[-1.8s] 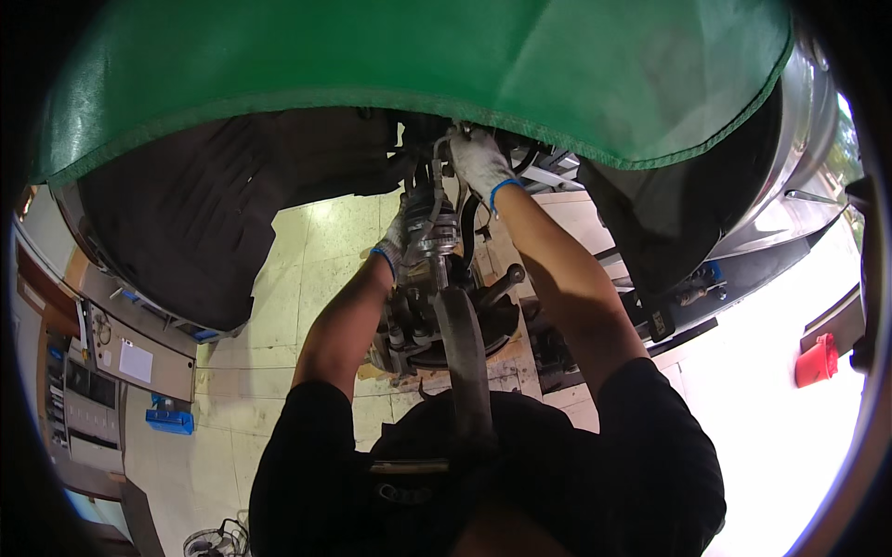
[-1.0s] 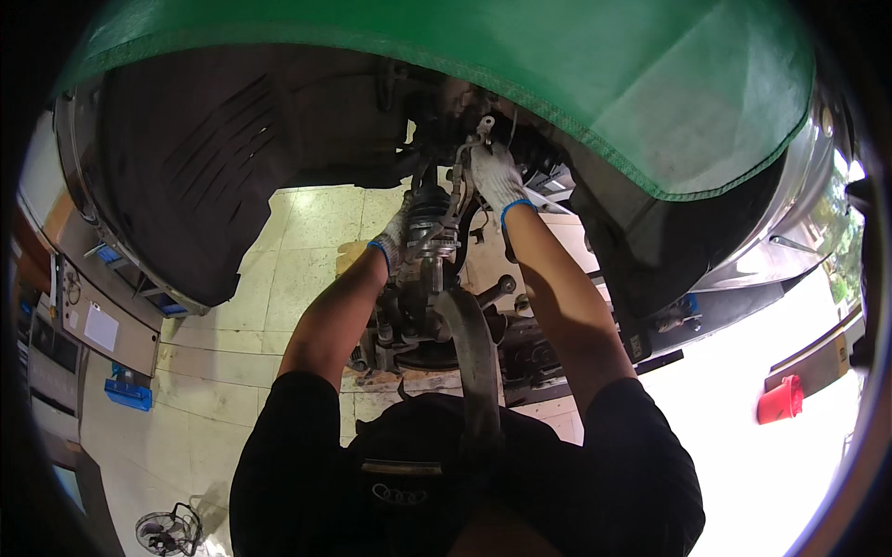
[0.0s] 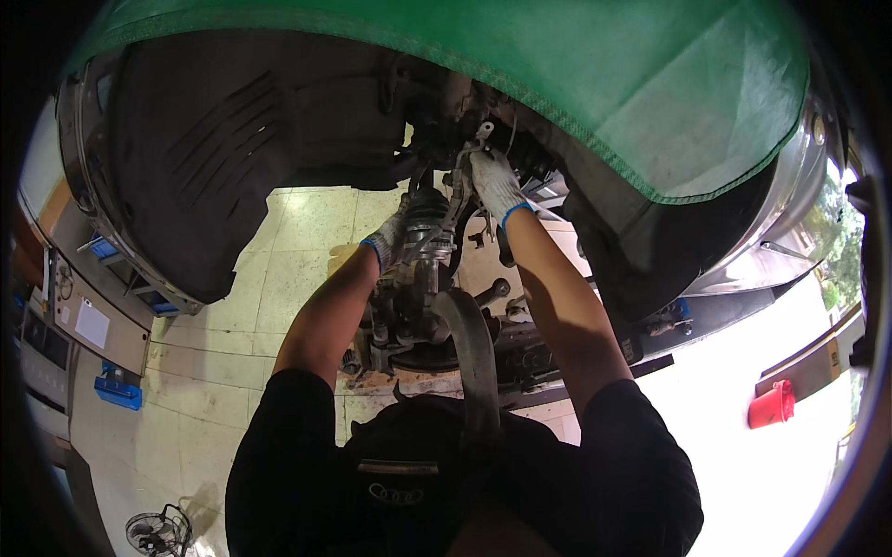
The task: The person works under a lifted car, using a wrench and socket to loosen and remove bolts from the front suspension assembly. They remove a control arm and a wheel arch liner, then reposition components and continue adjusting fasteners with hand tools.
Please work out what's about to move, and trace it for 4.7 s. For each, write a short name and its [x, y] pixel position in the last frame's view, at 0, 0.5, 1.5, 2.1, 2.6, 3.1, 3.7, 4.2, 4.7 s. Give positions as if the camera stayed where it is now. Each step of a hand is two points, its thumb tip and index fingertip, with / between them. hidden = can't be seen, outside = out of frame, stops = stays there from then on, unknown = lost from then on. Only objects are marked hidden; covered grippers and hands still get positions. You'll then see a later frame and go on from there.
silver combination wrench: hidden hidden hidden [501, 230] [541, 242] [519, 161] [495, 137] [484, 124] [496, 183]
right hand: [467, 145]/[464, 148] [463, 147]/[469, 150] [457, 183]/[464, 179] [495, 197]/[493, 179] [539, 193]/[562, 187] [499, 139]/[507, 134] [479, 140]/[486, 132] [485, 84]/[497, 77] [480, 174]/[479, 166]

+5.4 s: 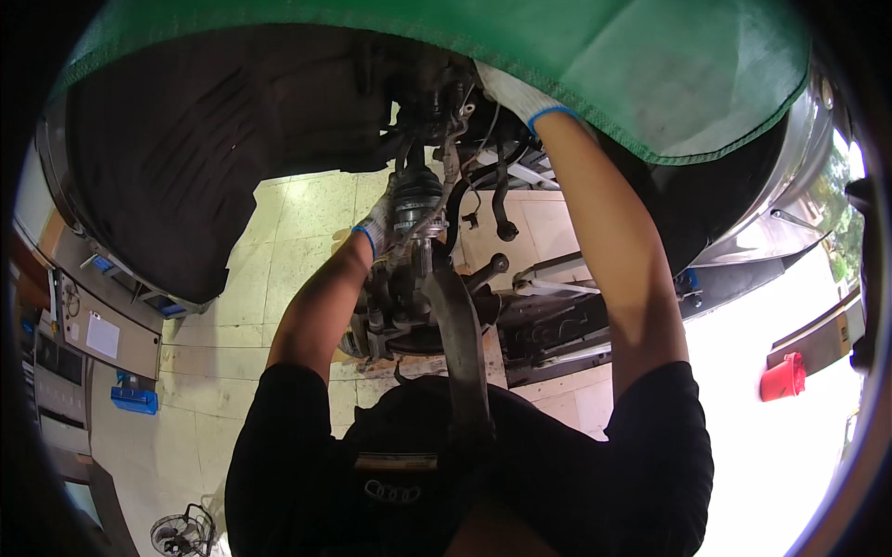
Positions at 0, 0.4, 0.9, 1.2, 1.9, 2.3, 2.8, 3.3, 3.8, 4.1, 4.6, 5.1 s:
silver combination wrench: [467, 97] [472, 137] [458, 102] [475, 92] [457, 103] [481, 97] [470, 175] [478, 172] [478, 123] [459, 103] [493, 105] [456, 155]
right hand: [466, 54]/[478, 37] [464, 136]/[464, 122] [468, 46]/[470, 33] [475, 82]/[482, 74] [465, 44]/[470, 33] [484, 102]/[482, 82] [458, 170]/[460, 149] [464, 166]/[465, 154] [460, 122]/[469, 107] [468, 53]/[482, 38] [496, 93]/[506, 84] [464, 151]/[446, 137]

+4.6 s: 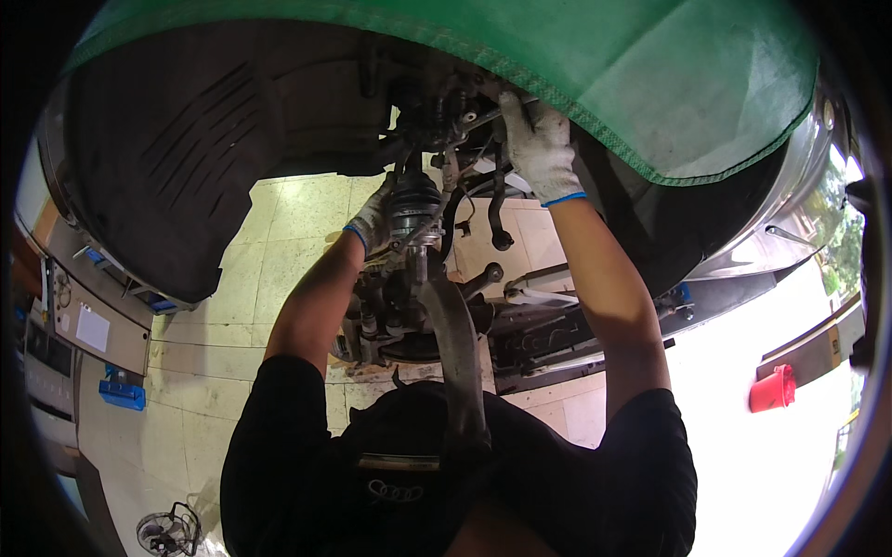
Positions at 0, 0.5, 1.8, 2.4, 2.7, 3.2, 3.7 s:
silver combination wrench: [495, 114] [456, 164] hidden hidden hidden [494, 164] [490, 148]
left hand: [393, 176]/[422, 180] [389, 176]/[422, 183] [393, 175]/[411, 179] [389, 181]/[402, 182] [394, 171]/[395, 184] [400, 179]/[423, 181] [394, 177]/[419, 177]
right hand: [499, 103]/[509, 94] [464, 160]/[446, 145] [439, 164]/[452, 161] [433, 169]/[450, 165] [442, 159]/[454, 174] [496, 175]/[506, 163] [487, 156]/[481, 141]

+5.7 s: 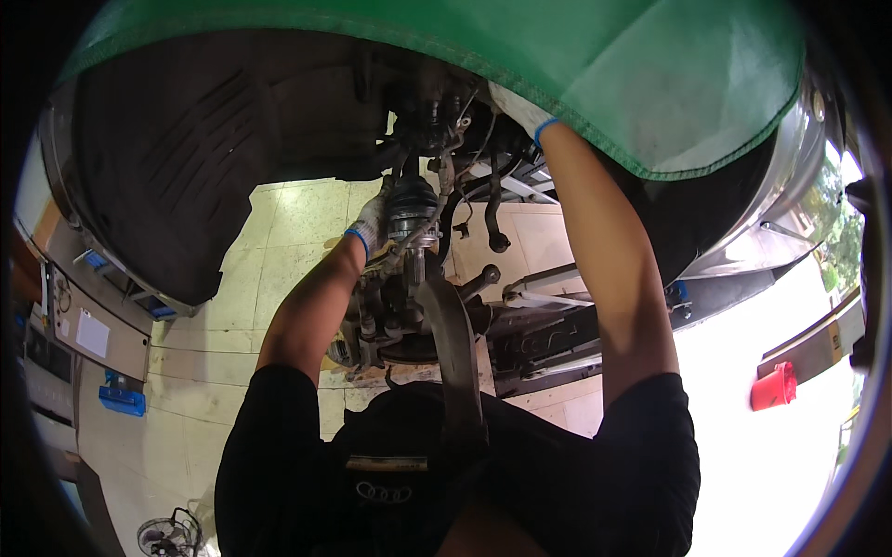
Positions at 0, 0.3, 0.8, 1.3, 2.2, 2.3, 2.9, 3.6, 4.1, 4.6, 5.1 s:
silver combination wrench: [471, 100] [483, 121] [457, 114] [487, 133] [457, 115] [461, 108] [469, 178] [457, 111] [467, 162] [456, 112] [454, 167]
right hand: [468, 60]/[480, 49] [468, 123]/[474, 107] [453, 56]/[469, 44] [472, 138]/[480, 123] [460, 67]/[469, 57] [463, 63]/[473, 55] [455, 177]/[457, 163] [457, 68]/[468, 57] [448, 160]/[456, 144] [455, 69]/[468, 63] [447, 163]/[445, 150]

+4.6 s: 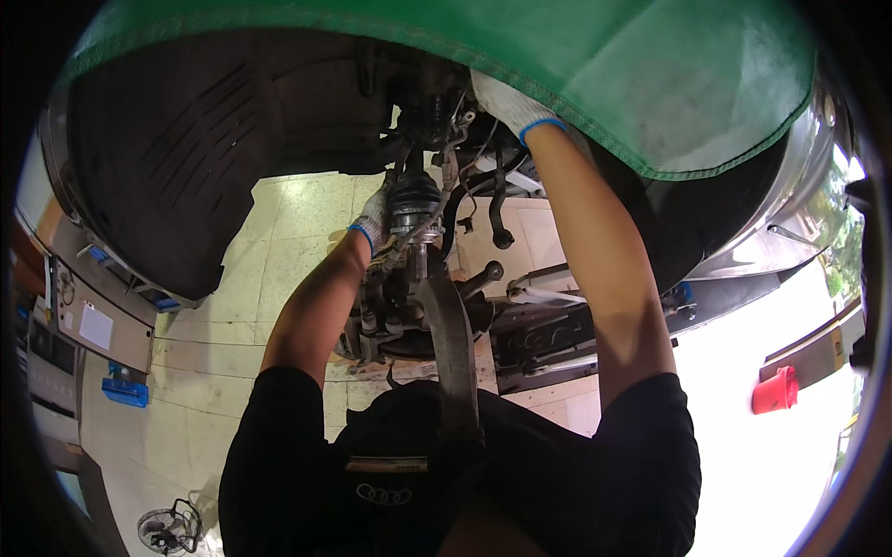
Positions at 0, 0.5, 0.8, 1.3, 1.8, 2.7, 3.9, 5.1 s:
silver combination wrench: [460, 106] [457, 162] [470, 103] [524, 136] [520, 140] [514, 149] [461, 109] [461, 101]
right hand: [458, 63]/[473, 56] [451, 158]/[449, 145] [483, 93]/[481, 71] [505, 132]/[517, 125] [447, 164]/[457, 165] [504, 149]/[519, 149] [466, 56]/[473, 37] [464, 68]/[471, 45]

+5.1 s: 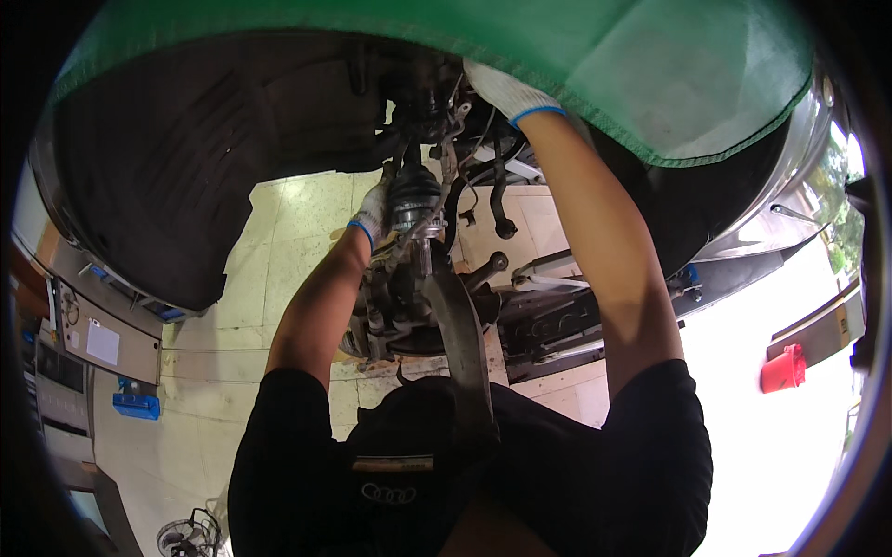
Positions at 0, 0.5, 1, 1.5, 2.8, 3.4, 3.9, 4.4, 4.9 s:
silver combination wrench: [456, 92] [473, 136] [458, 97] [474, 128] [473, 149] [460, 100] [467, 150] [485, 60] [487, 69]
left hand: [390, 166]/[413, 170] [391, 165]/[419, 166] [389, 163]/[410, 171] [389, 160]/[412, 170] [391, 153]/[404, 173] [388, 164]/[416, 167] [394, 142]/[413, 147] [393, 147]/[408, 151] [387, 152]/[412, 145]
right hand: [457, 59]/[463, 35] [456, 140]/[457, 121] [464, 54]/[478, 49] [464, 129]/[461, 115] [466, 144]/[461, 129] [483, 68]/[482, 66] [458, 148]/[457, 131] [453, 96]/[457, 75] [455, 82]/[470, 66]

